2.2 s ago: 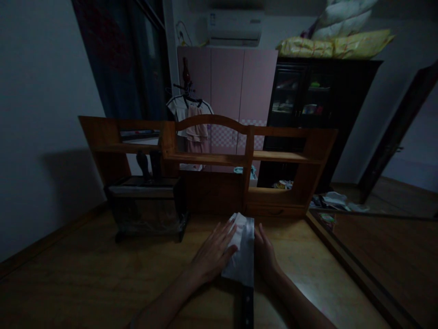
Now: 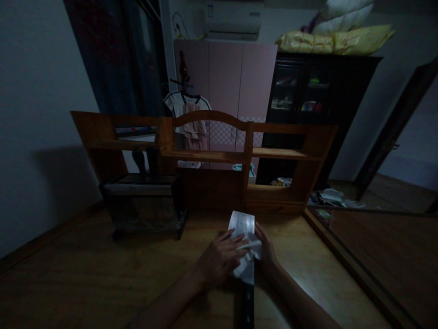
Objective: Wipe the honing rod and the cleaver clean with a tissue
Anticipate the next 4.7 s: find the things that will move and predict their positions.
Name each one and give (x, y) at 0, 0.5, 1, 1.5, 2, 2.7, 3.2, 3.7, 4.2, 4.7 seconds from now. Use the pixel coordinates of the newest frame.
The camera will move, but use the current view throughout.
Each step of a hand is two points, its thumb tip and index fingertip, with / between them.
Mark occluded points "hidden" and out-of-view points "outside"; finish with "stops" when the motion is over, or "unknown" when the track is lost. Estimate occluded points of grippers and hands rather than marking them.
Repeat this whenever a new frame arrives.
white tissue: (248, 252) (240, 236) (237, 228) (241, 257) (234, 229) (242, 240) (245, 226) (247, 216) (247, 218) (239, 218)
left hand: (243, 264)/(254, 254) (239, 246)/(246, 230) (236, 243)/(240, 224) (236, 249)/(250, 255) (228, 233)/(238, 225) (240, 249)/(251, 240) (246, 243)/(250, 227) (254, 229)/(251, 212) (254, 235)/(250, 217) (245, 232)/(242, 214)
right hand: (256, 229)/(250, 226) (257, 221)/(244, 220) (258, 221)/(242, 219) (258, 222)/(243, 223) (255, 222)/(242, 222) (259, 222)/(244, 223) (258, 222)/(242, 220) (260, 221)/(243, 216) (258, 222)/(243, 218) (257, 223)/(241, 223)

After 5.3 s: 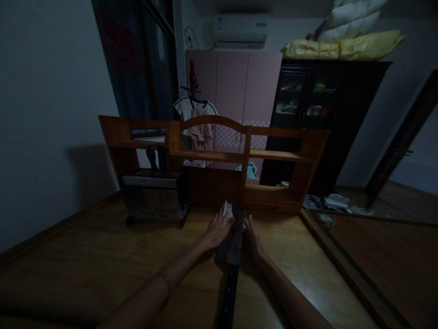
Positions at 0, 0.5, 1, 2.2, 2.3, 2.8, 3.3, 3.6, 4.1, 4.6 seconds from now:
white tissue: (227, 214) (228, 215) (233, 213) (229, 217) (232, 218) (238, 214) (228, 221) (229, 226) (241, 236) (243, 237)
left hand: (232, 222)/(231, 210) (234, 227)/(232, 213) (231, 225)/(234, 213) (241, 230)/(232, 213) (244, 232)/(235, 214) (251, 228)/(242, 211) (236, 234)/(238, 223) (240, 242)/(234, 224) (254, 253)/(245, 229) (257, 258)/(252, 233)

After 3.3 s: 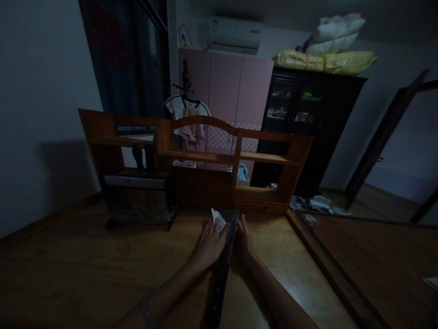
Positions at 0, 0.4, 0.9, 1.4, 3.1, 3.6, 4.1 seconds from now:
white tissue: (218, 222) (218, 227) (230, 237) (232, 238) (232, 236) (232, 234) hidden
left hand: (225, 235)/(228, 224) (229, 242)/(223, 225) (241, 254)/(234, 230) (245, 259)/(240, 233) (244, 258)/(237, 232) (245, 254)/(238, 229) unknown

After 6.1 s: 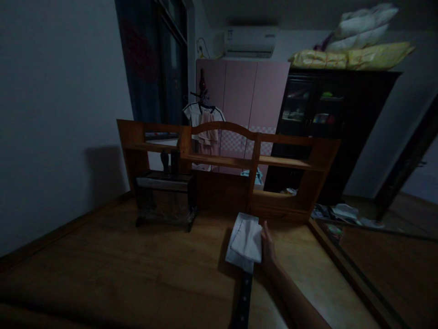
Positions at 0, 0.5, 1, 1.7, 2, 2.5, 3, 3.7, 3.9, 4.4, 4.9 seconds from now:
white tissue: (247, 240) (247, 240) (247, 240) (249, 235) (248, 233) (246, 231) (246, 233) (245, 233) (246, 234) stops

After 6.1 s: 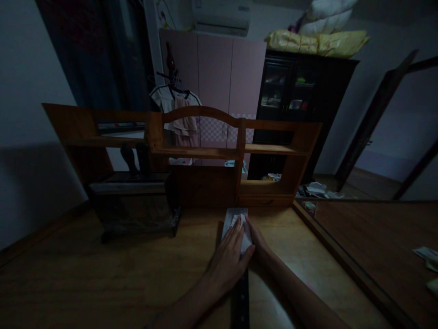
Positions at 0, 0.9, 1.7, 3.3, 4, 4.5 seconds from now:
white tissue: (241, 231) (239, 228) (249, 252) (254, 255) (243, 234) (255, 245)
steel cleaver with black handle: (237, 252) (240, 251) (241, 254) (247, 252) stops
left hand: (251, 249)/(247, 225) (247, 239)/(246, 223) (250, 244)/(259, 240) (256, 258)/(265, 254) (249, 244)/(251, 229) (260, 262)/(266, 246)
right hand: (247, 218)/(239, 218) (254, 214)/(239, 215) (257, 213)/(242, 218) stops

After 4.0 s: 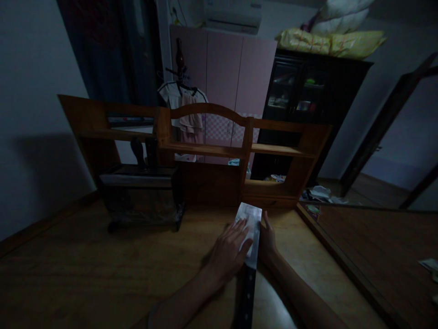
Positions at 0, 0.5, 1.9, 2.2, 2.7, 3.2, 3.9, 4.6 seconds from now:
white tissue: (246, 232) (258, 245) (240, 236) (246, 227) (248, 212) (256, 213) (247, 215) (254, 232)
left hand: (252, 243)/(255, 228) (262, 261)/(269, 246) (237, 226)/(247, 230) (245, 233)/(252, 223) (251, 224)/(253, 212) (259, 230)/(261, 213) (251, 228)/(249, 215) (261, 256)/(259, 230)

